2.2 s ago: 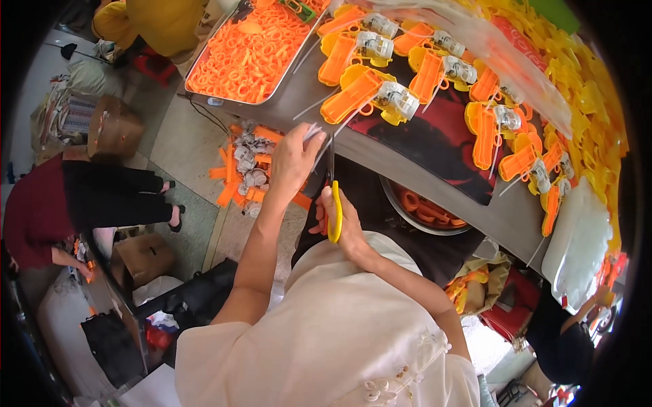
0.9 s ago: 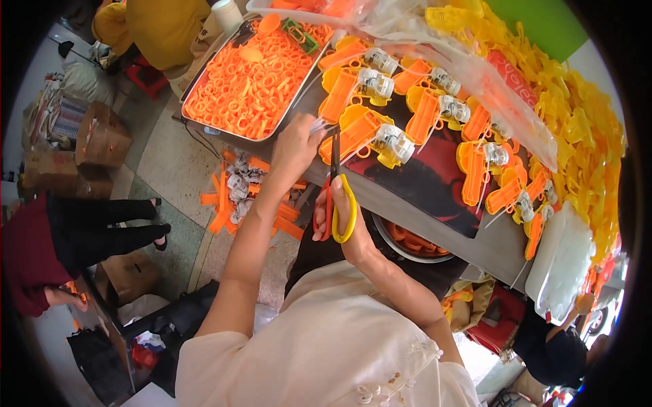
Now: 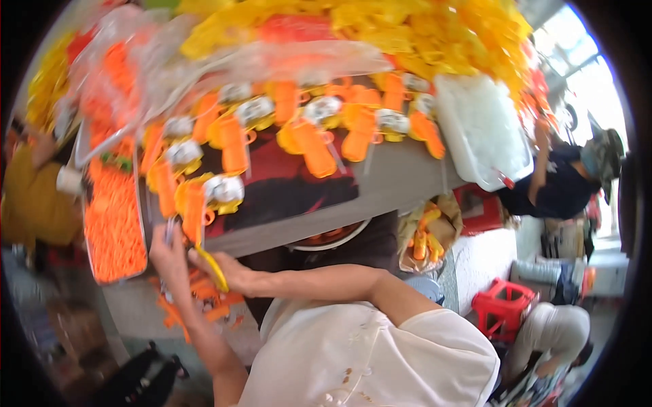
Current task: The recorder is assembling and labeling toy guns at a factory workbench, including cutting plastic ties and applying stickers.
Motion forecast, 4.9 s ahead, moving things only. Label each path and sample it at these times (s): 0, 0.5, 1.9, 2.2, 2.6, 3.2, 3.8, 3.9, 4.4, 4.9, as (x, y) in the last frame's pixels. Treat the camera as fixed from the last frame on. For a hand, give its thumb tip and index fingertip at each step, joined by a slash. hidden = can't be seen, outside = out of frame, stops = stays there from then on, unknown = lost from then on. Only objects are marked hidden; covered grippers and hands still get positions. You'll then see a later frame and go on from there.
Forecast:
yellow and red scissors: (207, 260) (417, 226) (459, 209) (455, 208) (454, 213) (428, 147) (432, 170) (428, 165) (433, 163) (420, 166)
bunch of clear plastic offcuts: (170, 230) (357, 179) (434, 173) (434, 172) (408, 125) (389, 109) (405, 101) (396, 86) (378, 99) (389, 116)
left hand: (175, 226)/(173, 230) (356, 183)/(355, 185) (432, 180)/(428, 170) (432, 179)/(427, 172) (416, 136)/(406, 130) (394, 120)/(386, 113) (405, 105)/(402, 101) (403, 93)/(398, 88) (390, 112)/(385, 107) (393, 123)/(381, 122)
right hand: (192, 250)/(198, 271) (408, 224)/(403, 232) (453, 197)/(447, 215) (448, 200)/(447, 216) (448, 214)/(449, 224) (426, 159)/(437, 156) (429, 182)/(439, 179) (427, 179)/(438, 177) (430, 171)/(437, 172) (425, 155)/(405, 181)

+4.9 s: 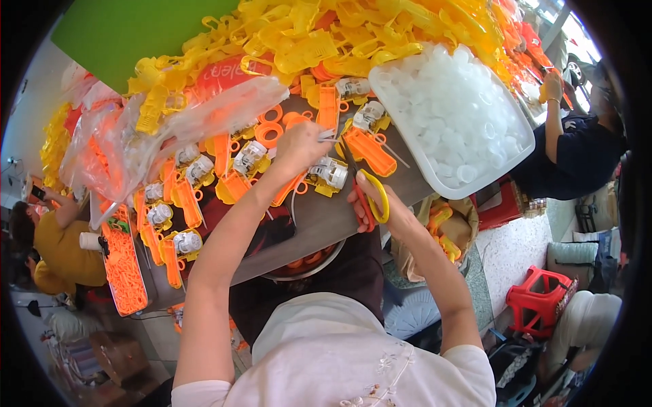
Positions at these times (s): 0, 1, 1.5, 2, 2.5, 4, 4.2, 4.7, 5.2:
yellow and red scissors: (362, 185) (359, 173) (356, 180) (356, 178) (373, 177) (275, 200) (257, 224) (253, 201) (207, 193)
bunch of clear plastic offcuts: (326, 135) (329, 128) (328, 131) (329, 131) (324, 122) hidden (171, 221) hidden hidden
orange and yellow toy gun: (175, 254) (175, 254) (175, 254) (175, 254) (175, 254) (214, 235) (186, 248) stops
orange and yellow toy gun: (145, 202) (145, 202) (145, 202) (145, 202) (145, 202) (145, 202) (145, 202) (145, 202) (157, 197)
left hand: (330, 142)/(321, 144) (331, 135)/(321, 136) (335, 132)/(327, 133) (337, 136)/(330, 139) (325, 134)/(319, 133) (233, 240)/(226, 234) (171, 227)/(166, 221) (154, 216)/(151, 217) (155, 187)/(155, 184)
right hand: (360, 172)/(352, 203) (365, 158)/(348, 189) (359, 162)/(346, 192) (359, 159)/(347, 190) (372, 165)/(363, 190) (262, 217)/(282, 209) (265, 235)/(270, 227) (254, 214)/(265, 204) (211, 201)/(223, 189)

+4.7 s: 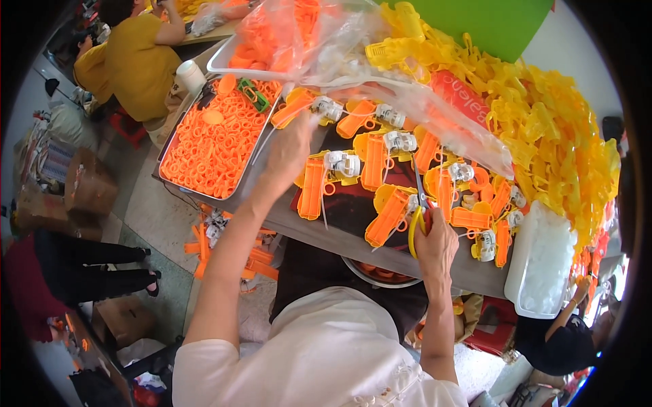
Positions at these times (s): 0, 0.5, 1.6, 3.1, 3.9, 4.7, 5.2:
yellow and red scissors: (421, 209) (381, 161) (341, 178) (336, 194) (316, 199) (299, 198) (299, 194)
bunch of clear plastic offcuts: hidden hidden (326, 132) (266, 201) hidden hidden hidden
left hand: (313, 128)/(308, 125) (323, 103)/(323, 100) (338, 138)/(336, 138) (273, 212)/(269, 214) (281, 131)/(282, 124) (288, 159)/(283, 155) (291, 158)/(287, 157)
right hand: (413, 218)/(427, 219) (379, 171)/(396, 173) (351, 158)/(325, 184) (346, 173)/(325, 200) (323, 178)/(307, 208) (300, 178)/(285, 210) (303, 175)/(289, 205)

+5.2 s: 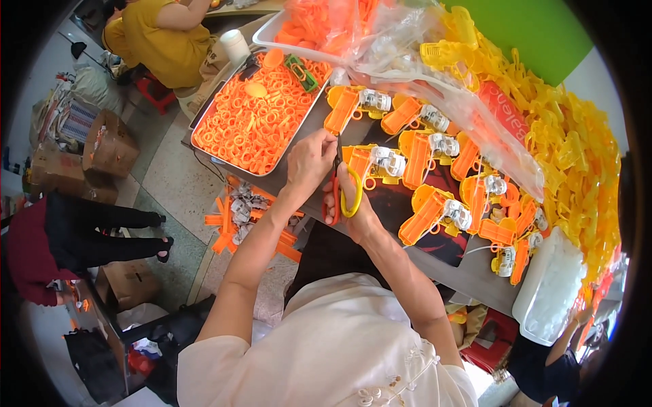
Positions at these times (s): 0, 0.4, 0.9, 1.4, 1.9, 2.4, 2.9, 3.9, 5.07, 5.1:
yellow and red scissors: (340, 181) (318, 179) (242, 123) (246, 118) stops
green battery holder: (301, 73) (301, 73) (301, 73) (297, 59) (455, 195) (502, 250) (486, 247) (517, 278) (403, 197) (398, 196)
orange and yellow toy gun: (431, 212) (431, 212) (431, 212) (431, 212) (431, 212) (431, 212) (431, 212) (431, 212) (383, 192) (379, 191)
orange and yellow toy gun: (530, 216) (530, 216) (530, 216) (530, 216) (530, 216) (530, 216) (530, 216) (520, 220) (323, 239) (324, 241)
left hand: (334, 142)/(330, 141) (286, 243)/(286, 233) (257, 160)/(247, 145) (369, 206)/(373, 186) (377, 183)/(388, 160) (421, 214)/(445, 193) (520, 215)/(523, 208) (508, 199)/(510, 191) (310, 209)/(315, 203) (312, 213)/(317, 206)
right hand: (347, 162)/(326, 190) (316, 166)/(312, 181) (260, 105)/(268, 109) (293, 77)/(302, 66) (450, 215)/(438, 185) (491, 267)/(508, 260) (479, 265)/(494, 259) (503, 277)/(518, 276) (391, 221)/(420, 190) (384, 219)/(414, 188)

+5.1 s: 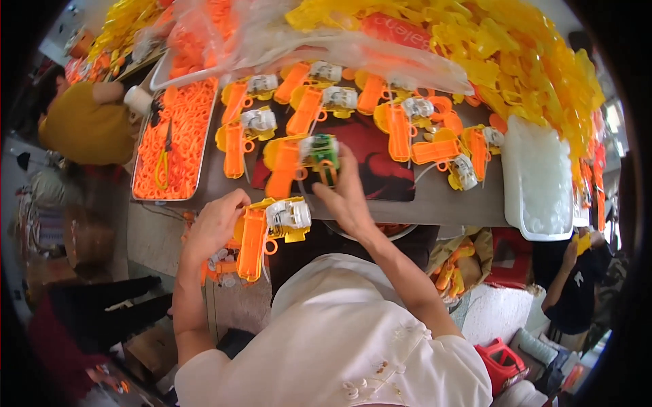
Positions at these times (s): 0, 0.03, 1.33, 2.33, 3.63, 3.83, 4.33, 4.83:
green battery holder: (324, 158) (319, 159) (459, 181) (491, 147) (487, 221) (510, 199) (490, 165) (480, 153)
orange and yellow toy gun: (479, 146) (479, 146) (479, 146) (484, 125) (462, 132) stops
orange and yellow toy gun: (445, 155) (445, 155) (445, 155) (454, 146) (455, 166) (444, 174) stops
orange and yellow toy gun: (263, 229) (264, 231) (347, 164) stops
left hand: (242, 208)/(244, 200) (245, 209)/(246, 202) (390, 67)/(395, 59) (429, 167)/(447, 155) (440, 184)/(454, 153) (428, 190)/(443, 159) (438, 191)/(446, 166) (440, 188)/(444, 173)
right hand: (324, 185)/(339, 144) (316, 187)/(332, 145) (451, 198)/(472, 180) (482, 156)/(494, 160) (482, 213)/(485, 203) (517, 190)/(513, 178) (486, 154)/(495, 156) (473, 145)/(484, 147)

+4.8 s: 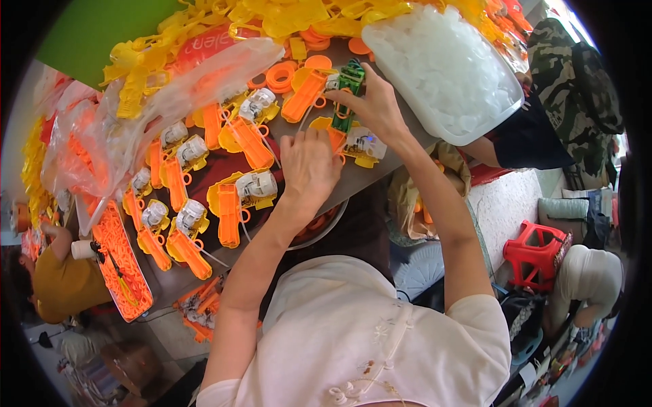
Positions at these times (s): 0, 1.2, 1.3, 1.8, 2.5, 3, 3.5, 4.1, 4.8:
green battery holder: (347, 95) (327, 47) (326, 46) (354, 144) (286, 77) (269, 76) (262, 81) (263, 78) (219, 67)
orange and yellow toy gun: (311, 90) (323, 82) (322, 82) (337, 65) stops
orange and yellow toy gun: (340, 140) (336, 113) stops
orange and yellow toy gun: (249, 132) (249, 132) (249, 132) (254, 123) (275, 123) (276, 124) (274, 125) (275, 125) (277, 131)
long clear plastic bag: (212, 79) (212, 79) (212, 79) (212, 79) (212, 79) (212, 79) (212, 79) (212, 79) (196, 77)
left hand: (333, 157)/(325, 142) (319, 102)/(305, 92) (320, 101)/(305, 91) (271, 127)/(248, 113) (286, 142)/(256, 121) (285, 137)/(259, 128) (283, 136)/(259, 129) (277, 133)/(258, 127) (199, 93)/(198, 80)
right hand: (332, 94)/(348, 84) (309, 46)/(326, 36) (308, 46)/(326, 36) (342, 128)/(348, 125) (272, 68)/(283, 61) (254, 77)/(263, 69) (248, 85)/(258, 71) (248, 85)/(258, 71) (208, 68)/(216, 60)

